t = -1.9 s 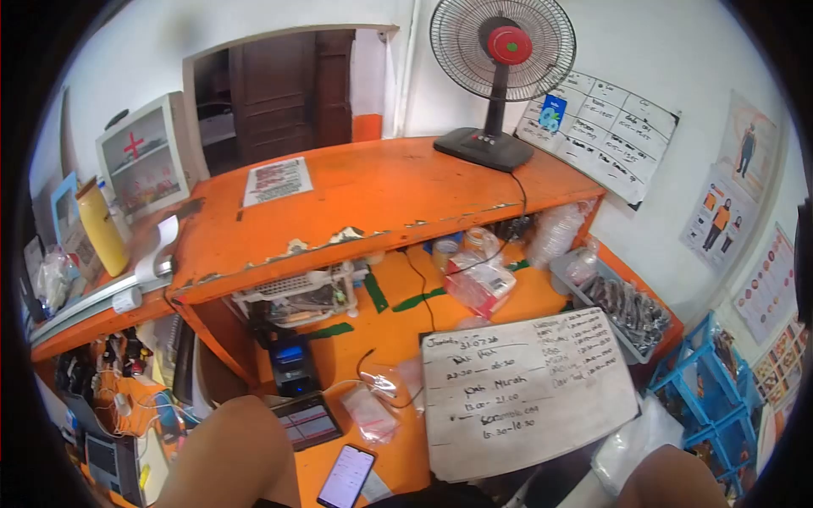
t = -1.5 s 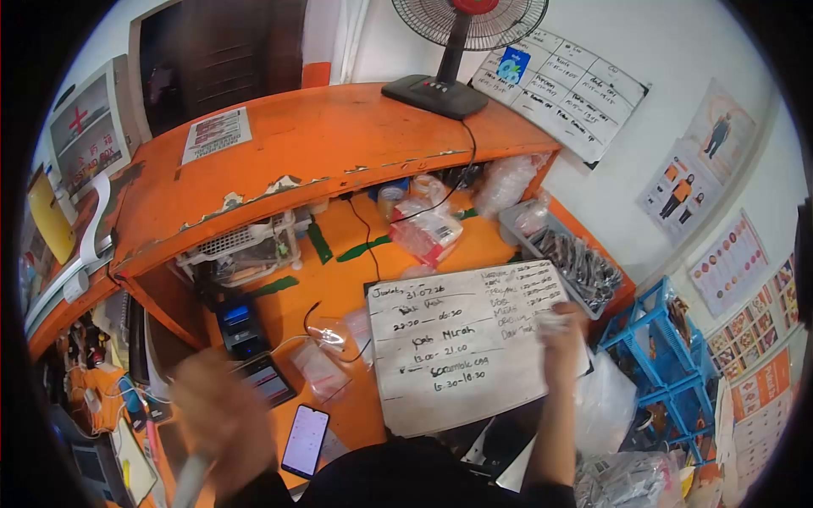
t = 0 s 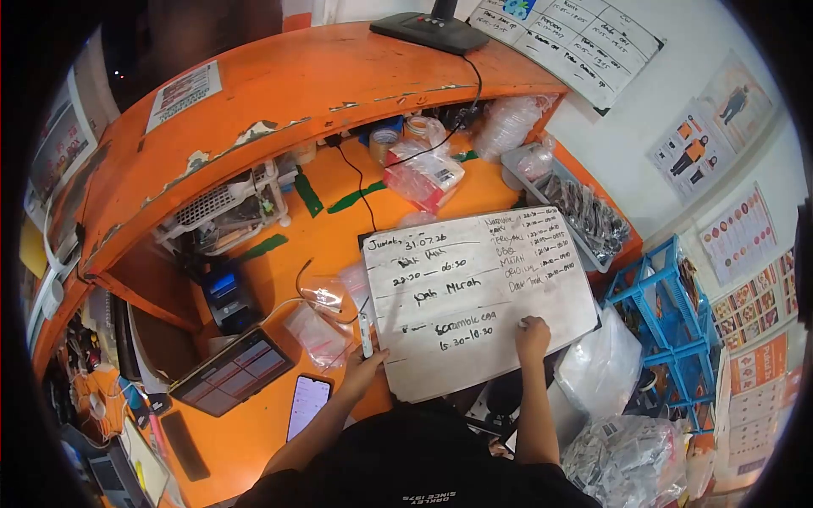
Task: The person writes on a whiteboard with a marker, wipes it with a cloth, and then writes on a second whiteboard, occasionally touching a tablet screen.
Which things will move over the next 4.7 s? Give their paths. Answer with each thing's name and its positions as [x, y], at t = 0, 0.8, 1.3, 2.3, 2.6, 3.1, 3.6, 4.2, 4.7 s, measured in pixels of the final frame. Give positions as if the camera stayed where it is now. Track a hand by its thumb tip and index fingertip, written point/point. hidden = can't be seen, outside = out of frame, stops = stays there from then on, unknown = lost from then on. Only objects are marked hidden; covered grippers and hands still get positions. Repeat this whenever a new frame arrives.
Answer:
white marker pen: [366, 335] [378, 337] [364, 298] [541, 377] [501, 314] [447, 312] [442, 312] [451, 313] [438, 321]
crumpled white wiping cloth: [523, 324] [424, 357] [418, 354] hidden hidden hidden hidden hidden hidden
left hand: [388, 346]/[384, 345] [394, 349]/[394, 346] [391, 319]/[411, 318] [371, 384]/[371, 386] [374, 327]/[380, 346] [373, 336]/[379, 347] [375, 343]/[378, 354] stops
right hand: [524, 323]/[525, 318] [429, 363]/[419, 352] [422, 347]/[417, 336] [524, 371]/[505, 368] [488, 291]/[478, 297] [422, 311]/[425, 304] [420, 313]/[423, 303] [432, 312]/[437, 303] [419, 319]/[423, 311]

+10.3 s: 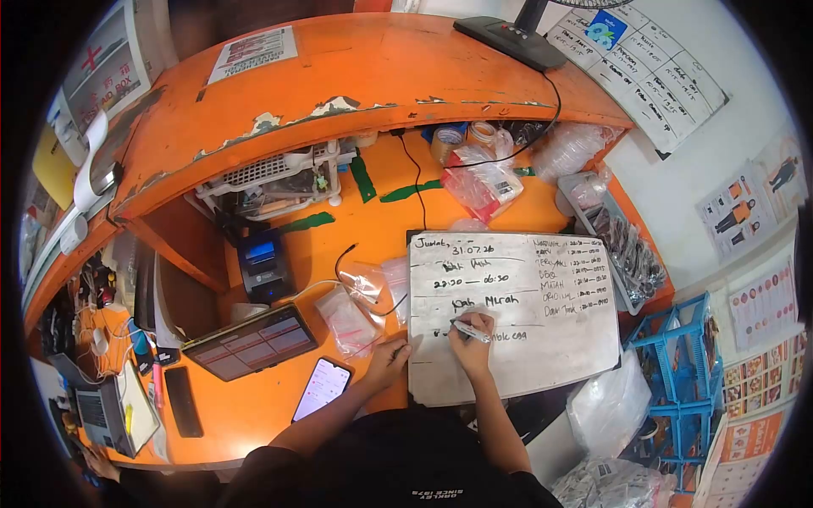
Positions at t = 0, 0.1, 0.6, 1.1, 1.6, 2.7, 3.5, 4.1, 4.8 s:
white marker pen: [471, 331] [471, 331] [472, 331] [503, 330] [484, 367] [485, 366] [491, 366] [504, 365] [524, 362]
right hand: [454, 327]/[461, 319] [454, 327]/[460, 319] [454, 327]/[460, 319] [480, 324]/[487, 316] [463, 361]/[469, 353] [468, 357]/[473, 352] [473, 359]/[480, 352] [486, 360]/[493, 353] [506, 355]/[512, 350]

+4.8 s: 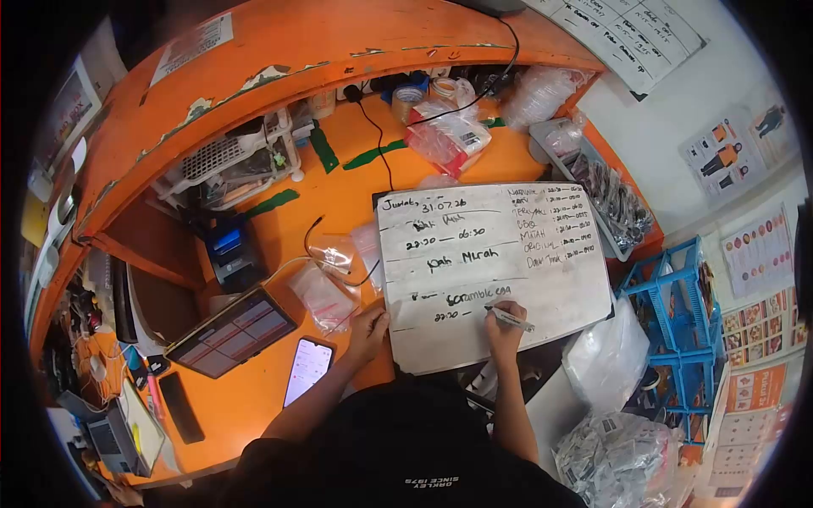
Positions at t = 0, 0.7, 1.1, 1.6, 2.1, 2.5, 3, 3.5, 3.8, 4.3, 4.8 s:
white marker pen: [511, 319] [510, 318] [486, 288] [517, 297] [510, 316] [511, 317] [509, 317] [509, 319] [510, 318] [499, 324] [472, 334]
right hand: [490, 313]/[496, 307] [489, 313]/[496, 308] [467, 283]/[473, 275] [498, 292]/[505, 286] [489, 312]/[495, 306] [490, 312]/[495, 306] [489, 312]/[495, 306] [489, 313]/[495, 307] [489, 313]/[495, 307] [481, 316]/[488, 310] [451, 329]/[455, 321]

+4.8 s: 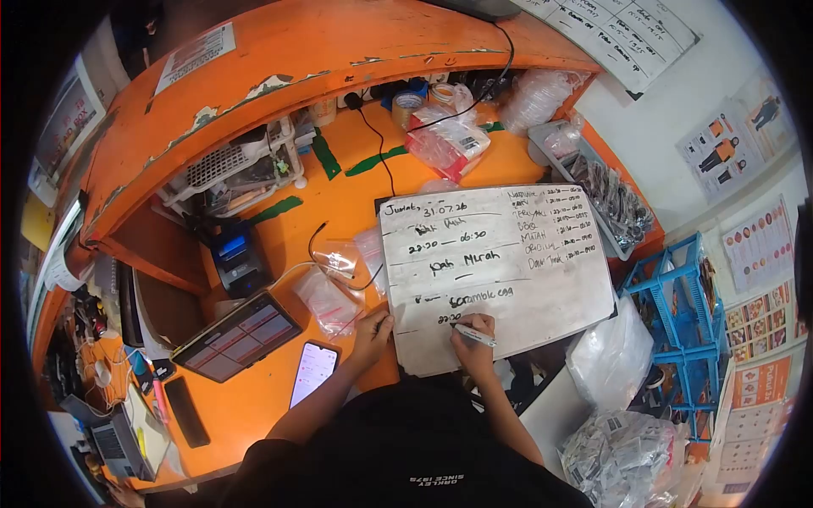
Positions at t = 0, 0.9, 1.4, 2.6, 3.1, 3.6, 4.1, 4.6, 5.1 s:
white marker pen: [475, 335] [507, 318] [506, 318] [517, 317] [518, 319] [452, 345] [457, 340] [394, 27] [389, 44]
left hand: [391, 314]/[389, 324] [390, 314]/[389, 325] [390, 314]/[388, 325] [390, 314]/[389, 325] [393, 323]/[394, 326] [415, 334]/[421, 334] [426, 307]/[425, 326] [356, 18]/[333, 31] [363, 26]/[333, 48]
right hand: [454, 331]/[458, 322] [488, 314]/[493, 307] [489, 315]/[492, 308] [499, 313]/[505, 307] [490, 312]/[492, 309] [436, 338]/[434, 333] [436, 333]/[438, 341] [588, 161]/[584, 163] [632, 89]/[641, 91]

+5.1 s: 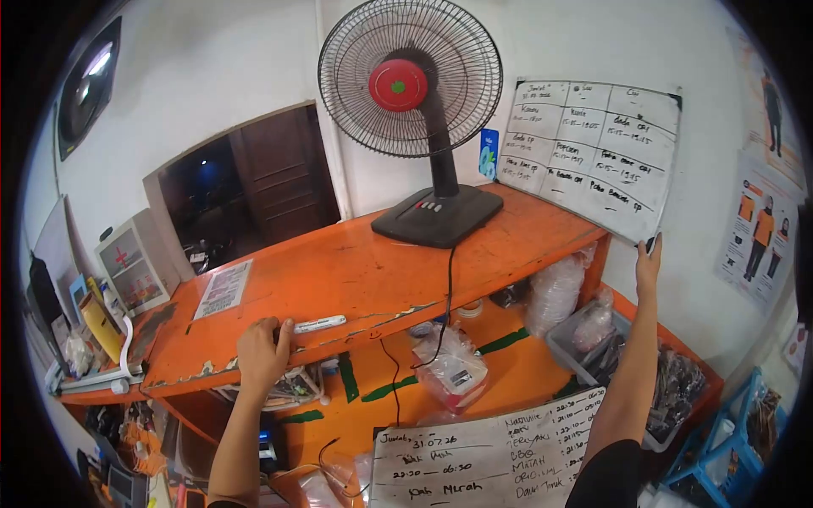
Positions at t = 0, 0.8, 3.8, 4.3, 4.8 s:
whiteboard with a grid table: [584, 155] [660, 203] [491, 479] [501, 485] [511, 448]
white marker pen: [318, 325] [291, 305] outside [335, 491] [343, 499]
left hand: [287, 318]/[275, 335] [281, 323]/[267, 331] outside [366, 499]/[370, 500] [378, 505]/[381, 505]
right hand: [640, 236]/[653, 229] [720, 332]/[717, 326] [646, 469]/[633, 483] [666, 456]/[649, 472] [656, 452]/[657, 464]

